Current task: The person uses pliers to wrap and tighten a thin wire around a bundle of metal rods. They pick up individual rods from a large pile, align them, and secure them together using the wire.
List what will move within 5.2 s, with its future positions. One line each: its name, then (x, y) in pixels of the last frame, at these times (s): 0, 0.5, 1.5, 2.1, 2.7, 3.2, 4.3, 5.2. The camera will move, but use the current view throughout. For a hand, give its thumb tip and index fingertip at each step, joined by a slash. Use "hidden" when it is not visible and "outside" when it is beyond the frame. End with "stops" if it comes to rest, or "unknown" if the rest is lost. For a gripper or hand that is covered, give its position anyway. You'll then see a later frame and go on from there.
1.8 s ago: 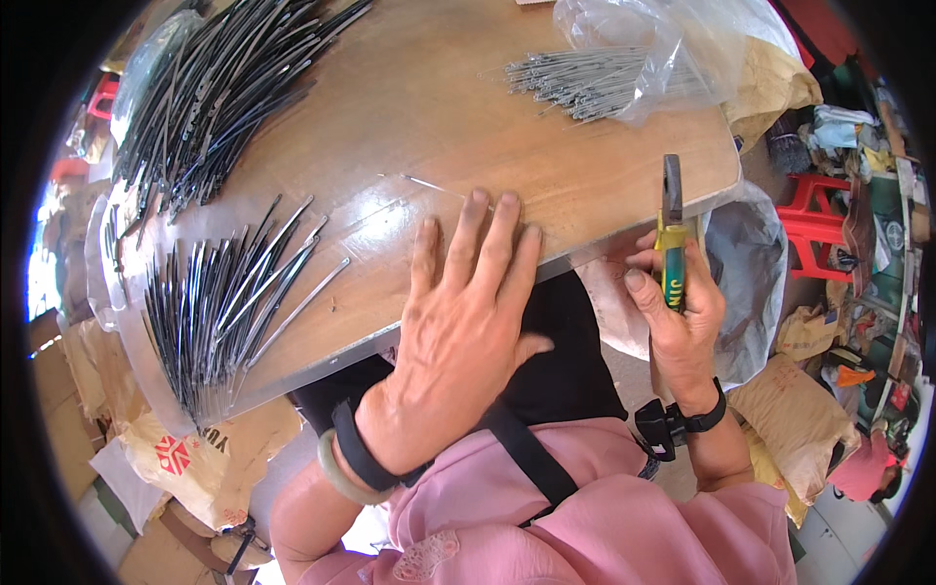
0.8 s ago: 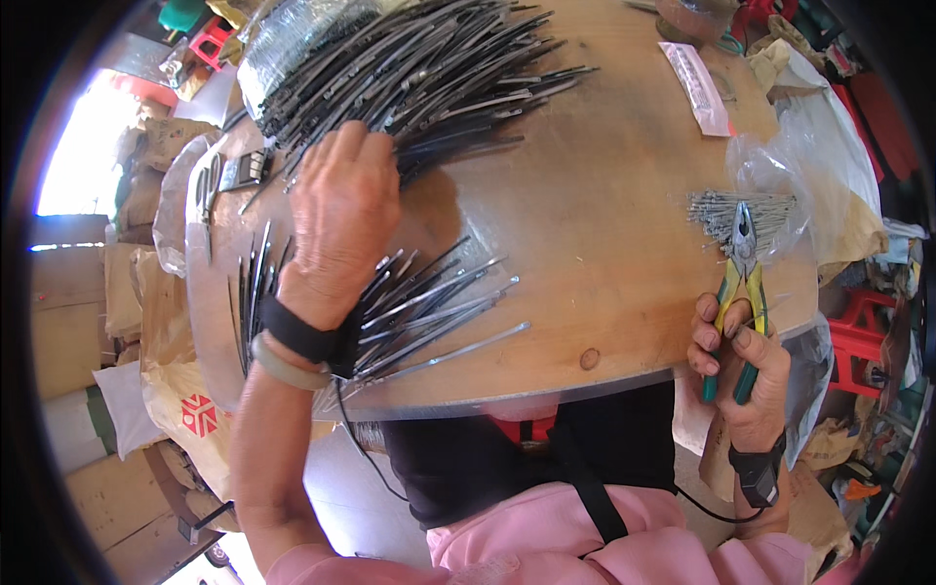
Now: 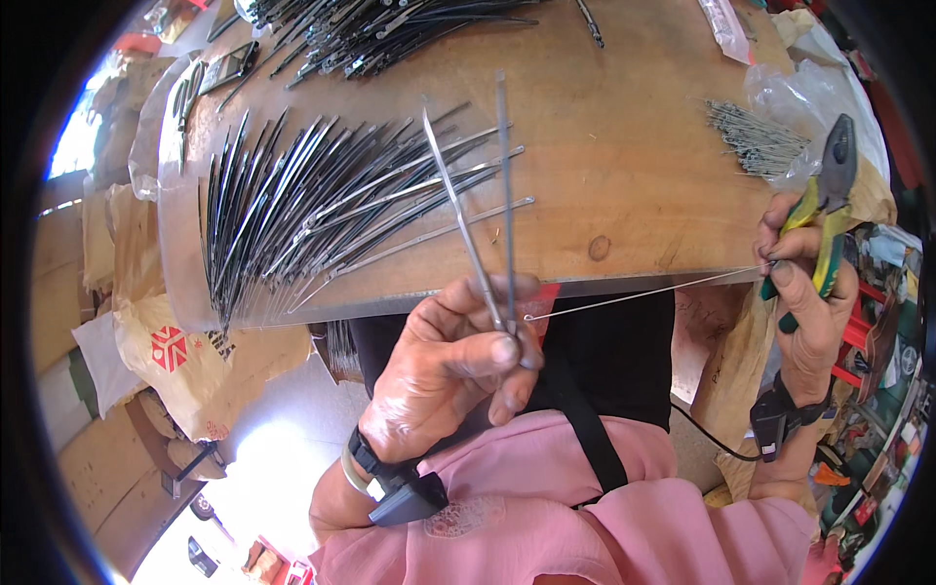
yellow and green pliers: (819, 212) (657, 242) (689, 278) (629, 327) (755, 142) (722, 136) (800, 242) (633, 261)
hinged metal rod pair: (490, 241) (514, 273) (553, 274) (593, 346) (362, 222) hidden hidden hidden
hinged metal rod pair: hidden hidden hidden hidden hidden hidden (457, 224) (566, 288)
thin wire with eyelet: (643, 294) (601, 306) hidden hidden hidden hidden hidden hidden
left hand: (505, 340)/(522, 280) (539, 355)/(533, 353) (562, 316)/(577, 316) (548, 330)/(571, 309) (297, 286)/(302, 274) (536, 110)/(527, 85) (458, 357)/(491, 301) (547, 378)/(540, 380)
right hand: (779, 276)/(777, 251) (682, 296)/(693, 260) (663, 305)/(678, 277) (637, 385)/(647, 339) (752, 201)/(756, 172) (769, 179)/(771, 164) (811, 260)/(795, 225) (657, 313)/(677, 279)

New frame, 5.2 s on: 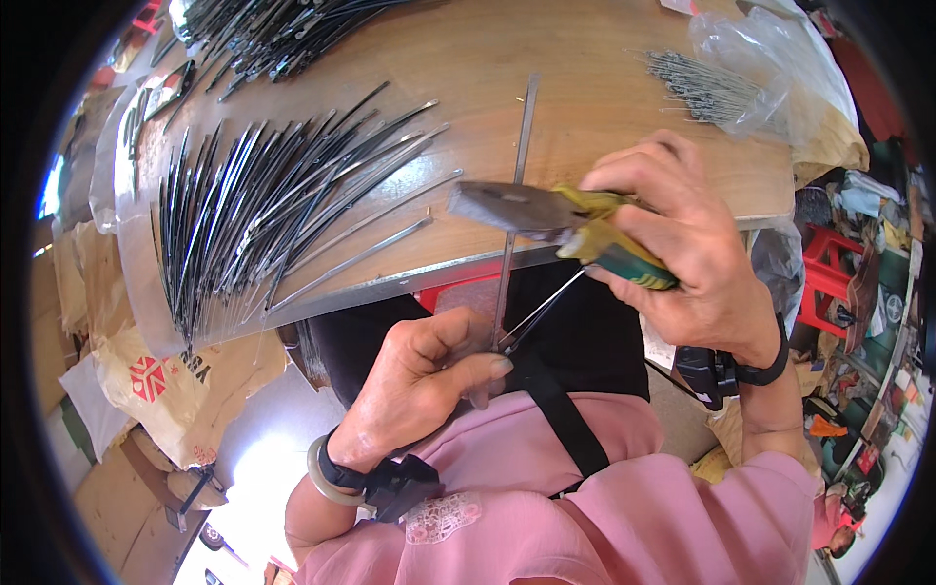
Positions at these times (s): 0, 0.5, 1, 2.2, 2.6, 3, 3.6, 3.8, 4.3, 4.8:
yellow and green pliers: (573, 225) (548, 280) (642, 275) (661, 105) (814, 69) (746, 117) (756, 165) (783, 153) (702, 199) (575, 232)
hinged metal rod pair: (507, 263) (486, 299) (536, 296) (385, 208) stops
hinged metal rod pair: hidden hidden hidden hidden hidden hidden (512, 134) (473, 200) (521, 243) (514, 257)
thin wire with eyelet: (548, 303) (496, 363) hidden hidden hidden hidden hidden hidden hidden hidden
thin wire with eyelet: hidden hidden hidden hidden (704, 94) (624, 167) (635, 267) (639, 248) (609, 280) (559, 295)
left hand: (501, 362)/(494, 364) (488, 331)/(514, 309) (503, 306)/(516, 303) (293, 197)/(283, 168) outside outside (419, 262)/(454, 223) (465, 310)/(498, 239) (527, 337)/(529, 330) (524, 355)/(522, 349)
right hand: (609, 278)/(624, 238) (612, 303)/(603, 274) (618, 327)/(643, 279) (717, 147)/(718, 124) (786, 100)/(782, 68) (726, 156)/(717, 147) (747, 221)/(730, 201) (775, 209)/(756, 182) (650, 271)/(653, 247) (633, 280)/(626, 236)

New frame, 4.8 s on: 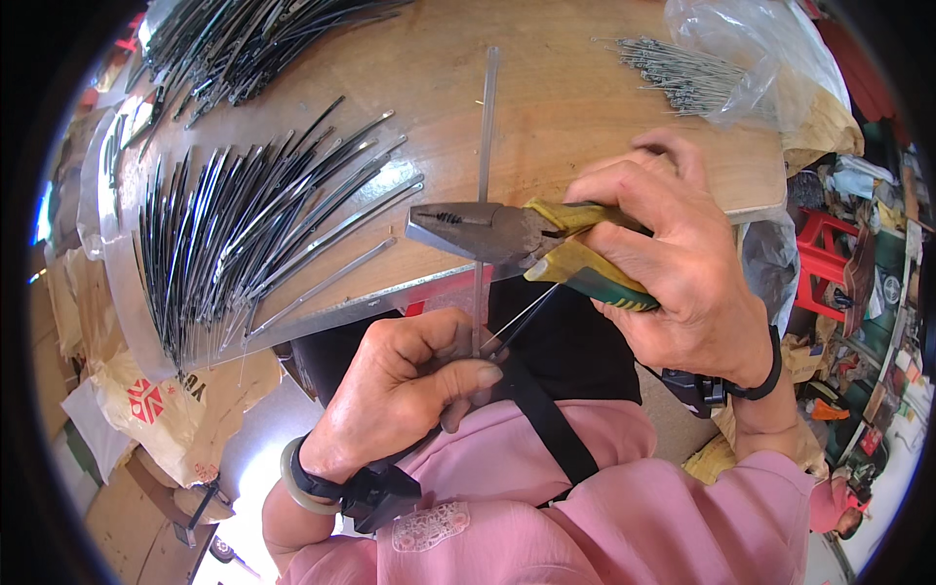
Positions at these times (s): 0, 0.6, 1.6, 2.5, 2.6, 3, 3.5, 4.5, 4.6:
yellow and green pliers: (541, 243) (539, 315) (591, 290) (566, 313) (565, 315) (557, 314) (545, 304) (531, 292) (531, 292)
hinged metal rod pair: (481, 271) (518, 238) (538, 323) (542, 326) (541, 327) (531, 312) (526, 305) (508, 279) (508, 279)
thin wire with eyelet: (526, 312) (465, 404) hidden hidden hidden hidden hidden hidden hidden
left hand: (496, 372)/(495, 366) (512, 346)/(529, 321) (469, 310)/(460, 303) (479, 314)/(455, 301) (475, 314)/(458, 302) (462, 310)/(449, 300) (448, 303)/(434, 290) (420, 288)/(404, 280) (420, 288)/(404, 279)
right hand: (608, 290)/(596, 246) (606, 324)/(592, 296) (596, 373)/(591, 304) (599, 373)/(591, 320) (597, 374)/(589, 321) (593, 370)/(584, 323) (571, 365)/(567, 309) (549, 359)/(541, 298) (548, 358)/(540, 297)

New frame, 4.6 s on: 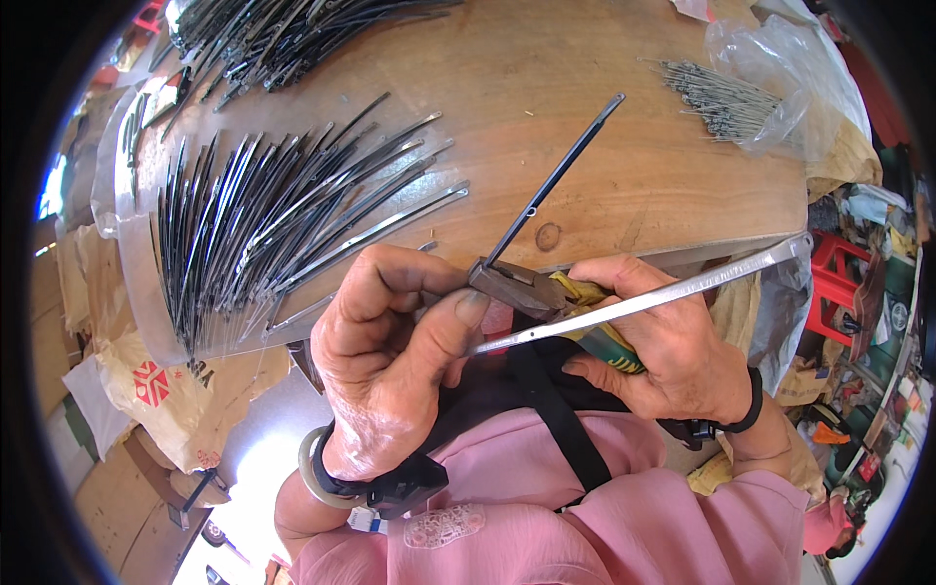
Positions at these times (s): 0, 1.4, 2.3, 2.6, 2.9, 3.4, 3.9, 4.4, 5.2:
yellow and green pliers: (567, 304) (560, 301) (581, 315) (575, 324) (533, 330) (670, 119) (670, 108) hidden (805, 242)
hinged metal rod pair: (556, 292) (549, 285) (443, 251) (463, 251) (465, 252) (315, 215) hidden hidden hidden
hinged metal rod pair: hidden hidden hidden hidden hidden hidden hidden outside (385, 180)
thin wire with eyelet: hidden hidden hidden hidden hidden hidden hidden (849, 139) (687, 273)
left hand: (468, 296)/(451, 285) (470, 290)/(458, 277) (448, 307)/(470, 294) (460, 315)/(473, 301) (452, 314)/(433, 306) (283, 293)/(258, 258) outside outside/(328, 8) (331, 271)/(363, 230)
right hand: (578, 369)/(577, 310) (577, 350)/(572, 303) (586, 391)/(571, 332) (580, 395)/(568, 338) (569, 389)/(569, 344) (717, 151)/(717, 128) (723, 153)/(724, 126) (869, 138)/(878, 128) (818, 274)/(801, 248)

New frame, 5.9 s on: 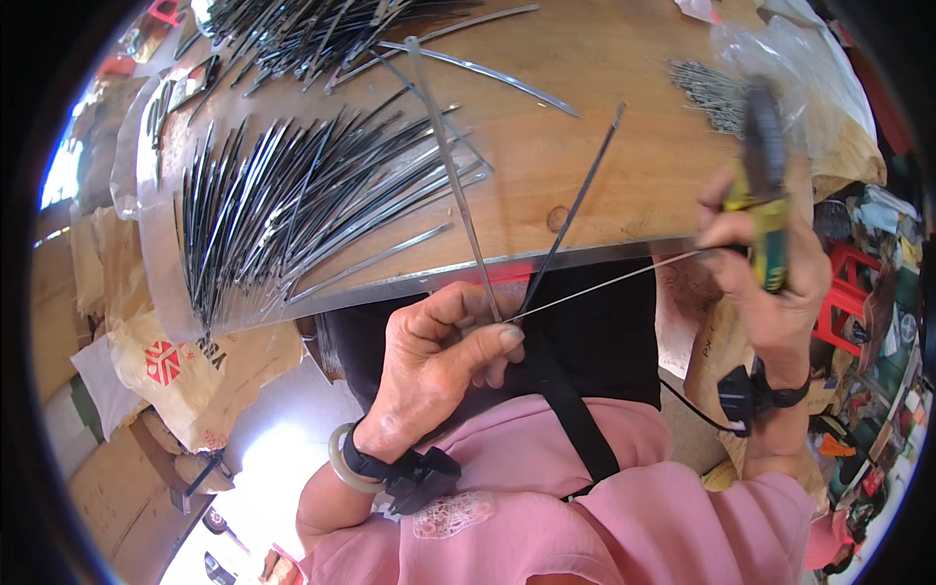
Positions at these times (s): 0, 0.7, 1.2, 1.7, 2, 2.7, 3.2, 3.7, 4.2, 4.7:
yellow and green pliers: (763, 190) (568, 254) (647, 264) (618, 301) (532, 334) (665, 109) (695, 25) (816, 155) (795, 184) (771, 180)
hinged metal rod pair: (497, 241) (435, 290) (506, 251) (549, 326) (469, 311) (333, 165) hidden hidden hidden hidden
thin wire with eyelet: (614, 282) (507, 350) hidden hidden hidden hidden hidden hidden hidden hidden
thin wire with eyelet: hidden hidden hidden hidden hidden hidden hidden (681, 171) (686, 229) (686, 288)
left hand: (511, 335)/(508, 323) (478, 324)/(505, 292) (513, 293)/(532, 301) (503, 315)/(517, 310) (459, 323)/(463, 323) (282, 215)/(278, 174) (341, 21)/outside (372, 17)/(371, 8) (482, 50)/(474, 34) outside
right hand: (702, 271)/(716, 240) (636, 293)/(629, 261) (648, 301)/(653, 267) (622, 363)/(617, 309) (591, 367)/(592, 340) (722, 145)/(721, 127) (754, 78)/(756, 59) (773, 181)/(774, 175) (812, 216)/(794, 196) (780, 223)/(763, 205)

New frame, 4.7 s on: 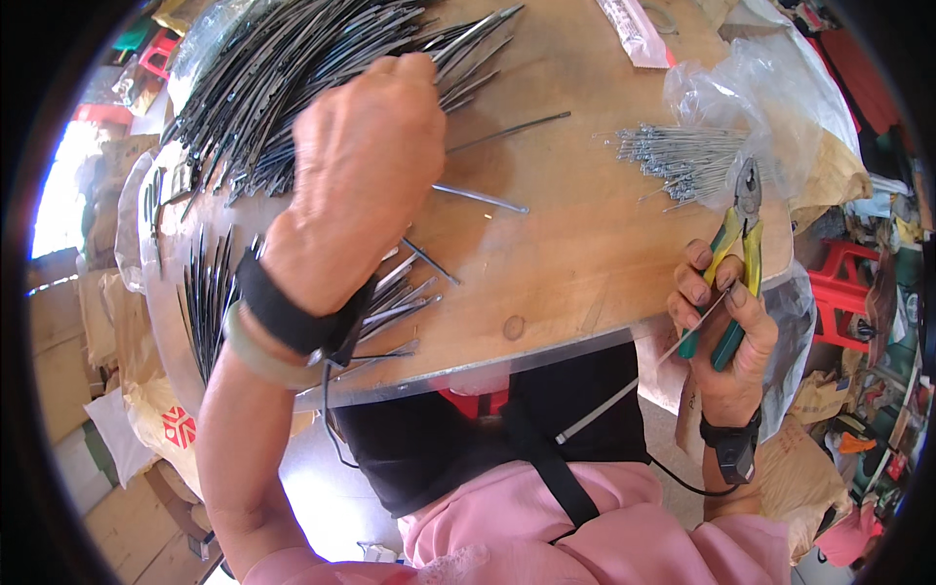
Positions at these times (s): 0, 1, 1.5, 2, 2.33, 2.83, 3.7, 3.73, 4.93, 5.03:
yellow and green pliers: (734, 252) (742, 316) (546, 354) (552, 373) (578, 377) (559, 400) (648, 283) (669, 277) (848, 165) (919, 253)
hinged metal rod pair: (461, 51) (482, 373) (465, 365) (500, 419) (509, 348) (529, 410) (362, 371) (362, 371) hidden hidden
hinged metal rod pair: hidden hidden hidden hidden hidden hidden hidden hidden (379, 289) (403, 308)
thin wire with eyelet: (643, 376) (588, 395) (532, 409) (498, 456) hidden hidden hidden hidden hidden hidden
left hand: (424, 99)/(412, 97) (507, 437)/(516, 415) (503, 445)/(503, 447) (491, 426)/(515, 408) (511, 407)/(527, 410) (476, 416)/(487, 405) (297, 250)/(293, 229) (299, 250)/(297, 228) (356, 406)/(354, 341) (424, 444)/(415, 339)
right hand: (743, 298)/(727, 278) (662, 381)/(672, 351) (604, 382)/(599, 356) (613, 398)/(598, 374) (601, 382)/(596, 365) (579, 450)/(575, 411) (600, 336)/(621, 319) (620, 325)/(637, 310) (803, 196)/(814, 164) (860, 257)/(864, 220)

